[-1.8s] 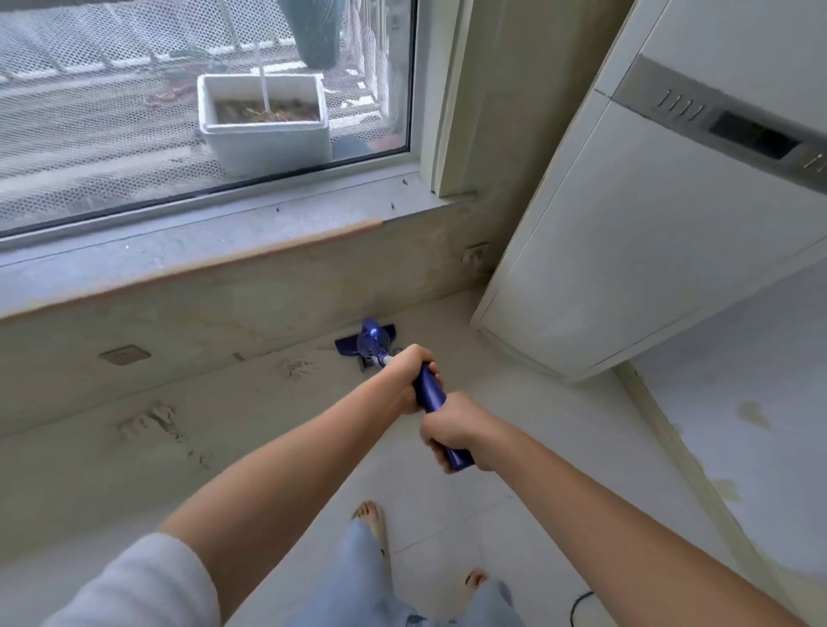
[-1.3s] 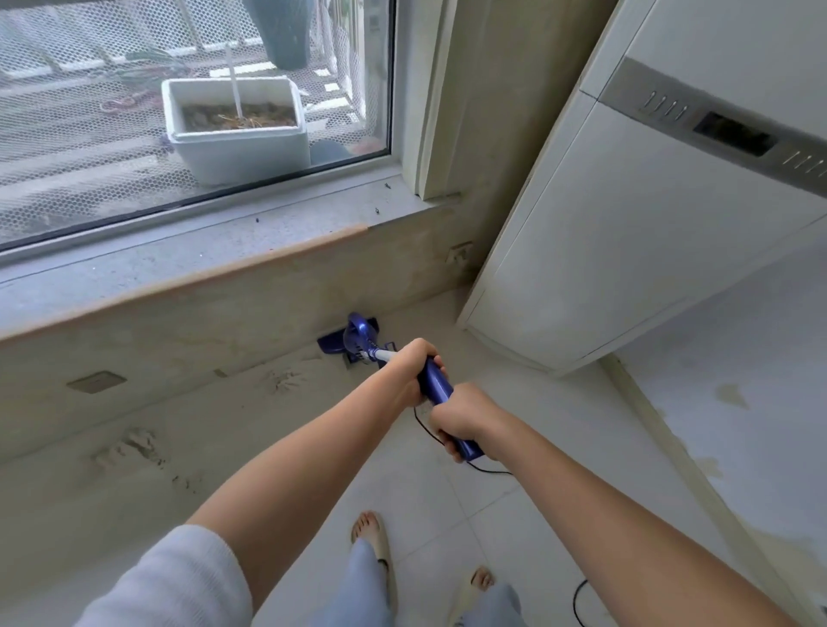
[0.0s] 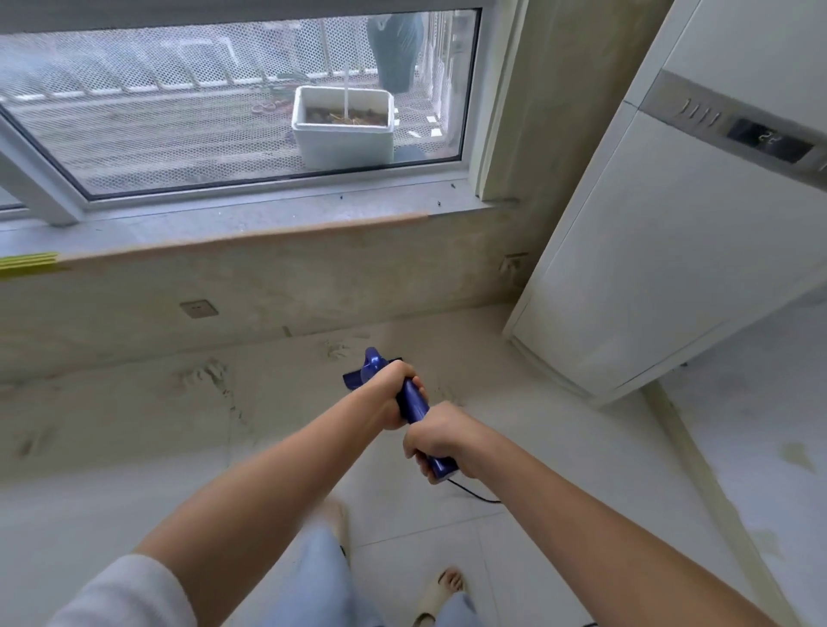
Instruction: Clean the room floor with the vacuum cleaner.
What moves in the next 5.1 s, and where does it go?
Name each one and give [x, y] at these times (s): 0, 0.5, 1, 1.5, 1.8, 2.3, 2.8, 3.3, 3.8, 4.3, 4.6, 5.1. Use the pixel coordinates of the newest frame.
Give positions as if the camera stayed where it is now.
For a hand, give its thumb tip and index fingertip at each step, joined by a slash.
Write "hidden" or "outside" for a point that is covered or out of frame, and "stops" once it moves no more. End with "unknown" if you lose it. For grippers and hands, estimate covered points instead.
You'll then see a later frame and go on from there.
blue corded stick vacuum cleaner: [410, 398] [335, 336] [319, 322] [326, 321] [314, 344] [300, 351] [315, 331] [326, 409] [336, 461] [308, 364] [304, 332] [309, 336]
left hand: [423, 385]/[416, 380] [352, 328]/[343, 322] [338, 317]/[329, 310] [345, 316]/[337, 309] [333, 335]/[327, 327] [320, 339]/[312, 332] [334, 325]/[325, 318] [345, 394]/[337, 388] [359, 447]/[351, 442] [327, 353]/[319, 347] [322, 324]/[313, 317] [326, 329]/[320, 322]
right hand: [414, 453]/[413, 435] [328, 379]/[324, 367] [311, 360]/[306, 353] [319, 358]/[315, 350] [306, 382]/[300, 370] [286, 389]/[293, 380] [311, 369]/[307, 360] [323, 457]/[321, 447] [327, 524]/[336, 496] [299, 405]/[301, 397] [302, 368]/[297, 359] [300, 370]/[297, 363]

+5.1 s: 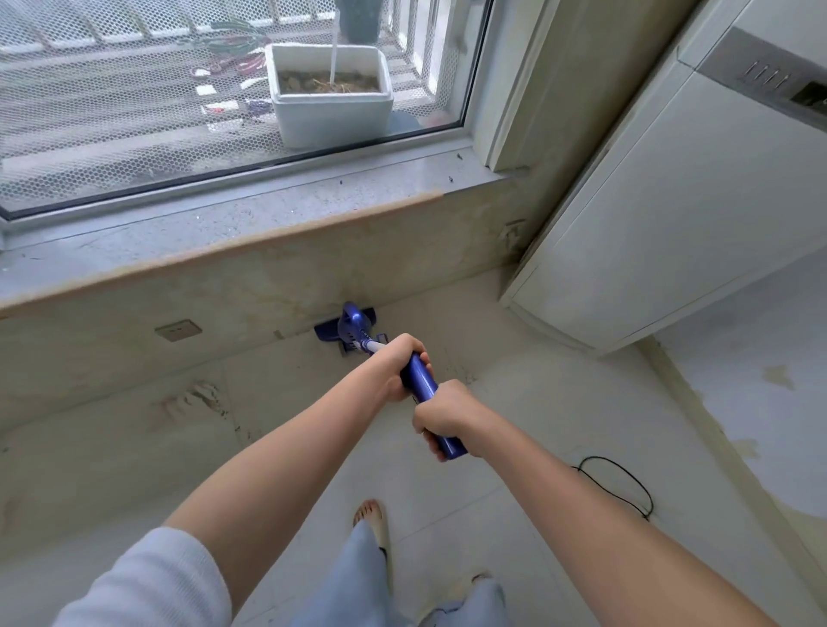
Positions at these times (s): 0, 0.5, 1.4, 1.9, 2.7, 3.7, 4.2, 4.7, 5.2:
blue corded stick vacuum cleaner: [417, 376] [392, 454] [279, 476] [264, 450] [266, 447] [277, 507] [260, 470] [260, 488] [260, 453]
left hand: [423, 361]/[420, 356] [398, 428]/[396, 427] [298, 447]/[286, 446] [283, 425]/[270, 423] [287, 423]/[274, 422] [300, 465]/[286, 472] [278, 438]/[267, 443] [281, 458]/[269, 462] [280, 425]/[274, 427]
right hand: [428, 422]/[425, 415] [401, 519]/[390, 504] [286, 542]/[280, 524] [266, 512]/[264, 496] [270, 504]/[267, 491] [283, 580]/[287, 553] [257, 540]/[263, 512] [258, 555]/[266, 533] [267, 512]/[262, 499]

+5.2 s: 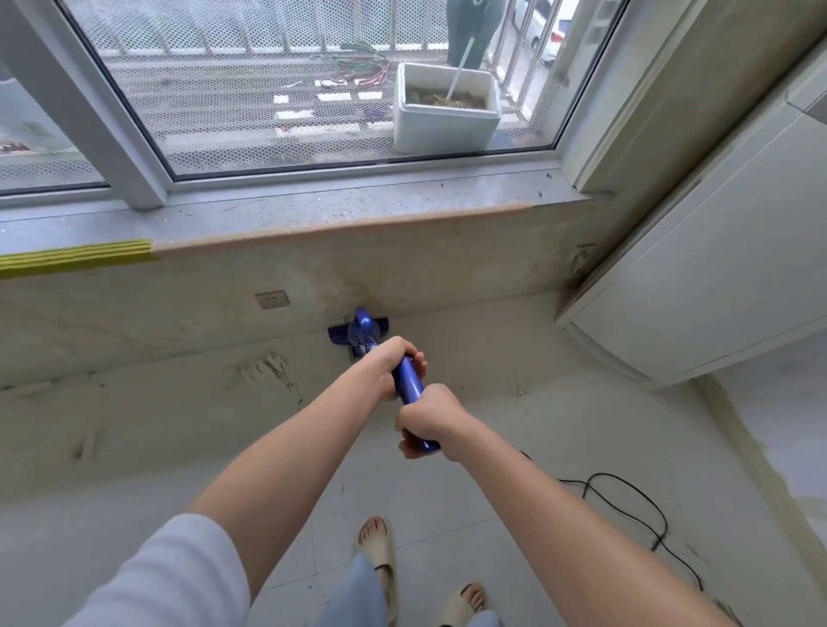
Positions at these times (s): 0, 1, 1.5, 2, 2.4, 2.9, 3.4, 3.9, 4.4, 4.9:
blue corded stick vacuum cleaner: [406, 378] [385, 398] [355, 410] [304, 388] [352, 400] [342, 379] [411, 384] [388, 357] [363, 500] [322, 551]
left hand: [416, 361]/[417, 358] [393, 378]/[394, 375] [371, 394]/[372, 390] [326, 372]/[335, 362] [371, 387]/[371, 382] [359, 368]/[367, 360] [417, 366]/[417, 359] [398, 343]/[399, 341] [373, 469]/[377, 469] [339, 514]/[339, 518]
right hand: [412, 424]/[409, 412] [384, 446]/[383, 433] [344, 467]/[346, 450] [279, 438]/[284, 423] [339, 454]/[340, 437] [336, 429]/[333, 415] [415, 430]/[415, 416] [388, 402]/[386, 389] [364, 574]/[359, 551] outside/[313, 609]

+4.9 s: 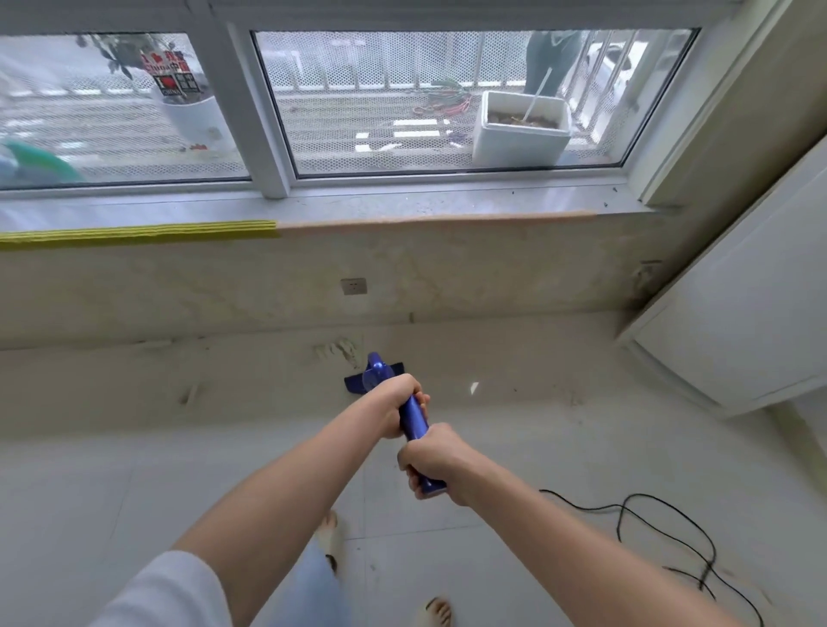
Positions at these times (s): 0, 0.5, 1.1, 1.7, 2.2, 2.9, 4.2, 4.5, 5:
blue corded stick vacuum cleaner: [411, 415] [336, 352] [315, 308] [326, 303] [326, 311] [336, 320] [386, 322] [367, 321] [364, 311]
left hand: [422, 400]/[424, 398] [352, 338]/[353, 337] [333, 305]/[332, 302] [342, 301]/[343, 299] [343, 309]/[343, 304] [350, 315]/[351, 311] [394, 315]/[399, 310] [380, 314]/[380, 309] [377, 306]/[378, 299]
right hand: [408, 464]/[404, 448] [315, 388]/[322, 377] [298, 339]/[298, 327] [315, 333]/[313, 322] [314, 343]/[314, 332] [327, 350]/[326, 341] [382, 352]/[380, 341] [361, 350]/[360, 340] [361, 338]/[359, 330]

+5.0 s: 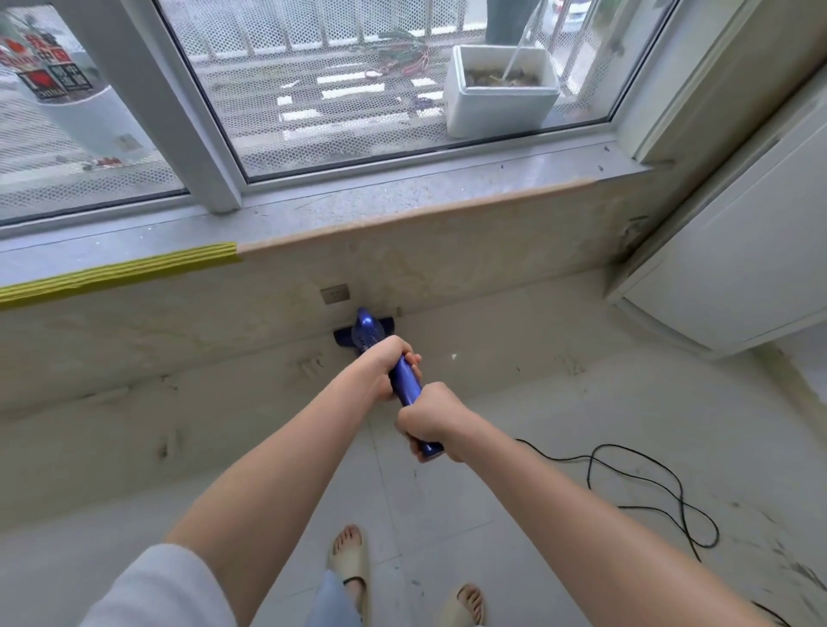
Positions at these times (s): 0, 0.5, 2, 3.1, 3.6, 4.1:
blue corded stick vacuum cleaner: [403, 379] [403, 404] [353, 387] [256, 507] [193, 437] [195, 380]
left hand: [411, 360]/[414, 357] [410, 385]/[416, 384] [367, 366]/[368, 366] [278, 470]/[279, 472] [224, 411]/[221, 411] [226, 361]/[223, 364]
right hand: [414, 421]/[409, 412] [412, 454]/[407, 439] [342, 439]/[341, 428] [236, 590]/[238, 571] [168, 502]/[161, 489] [171, 435]/[165, 423]

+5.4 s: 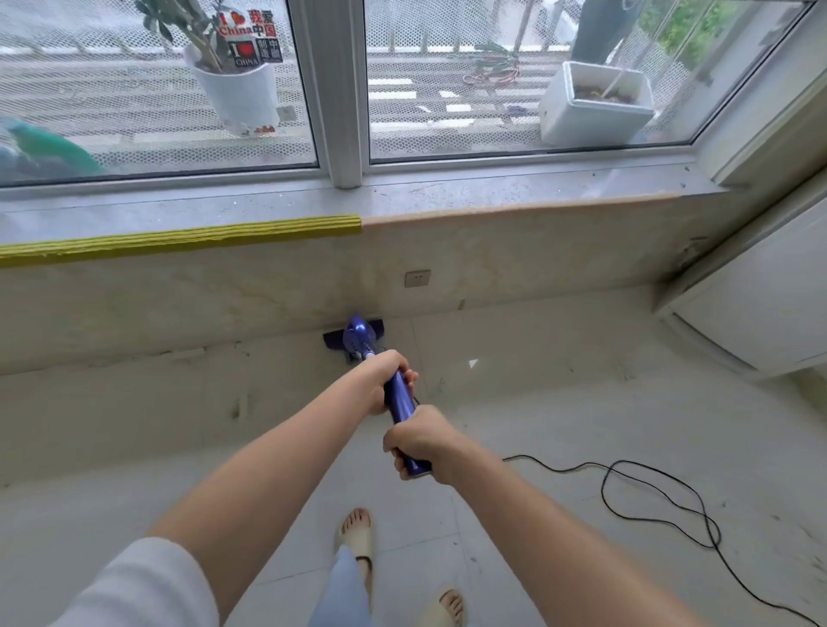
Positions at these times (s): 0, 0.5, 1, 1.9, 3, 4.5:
blue corded stick vacuum cleaner: [397, 393] [351, 363] [354, 359] [334, 485] [233, 373] [272, 406]
left hand: [407, 376]/[412, 377] [366, 351]/[368, 349] [372, 347]/[373, 346] [351, 454]/[354, 455] [260, 358]/[255, 357] [290, 388]/[296, 389]
right hand: [389, 448]/[393, 431] [341, 416]/[342, 399] [339, 407]/[343, 390] [336, 565]/[329, 545] [207, 426]/[218, 409] [244, 459]/[262, 440]

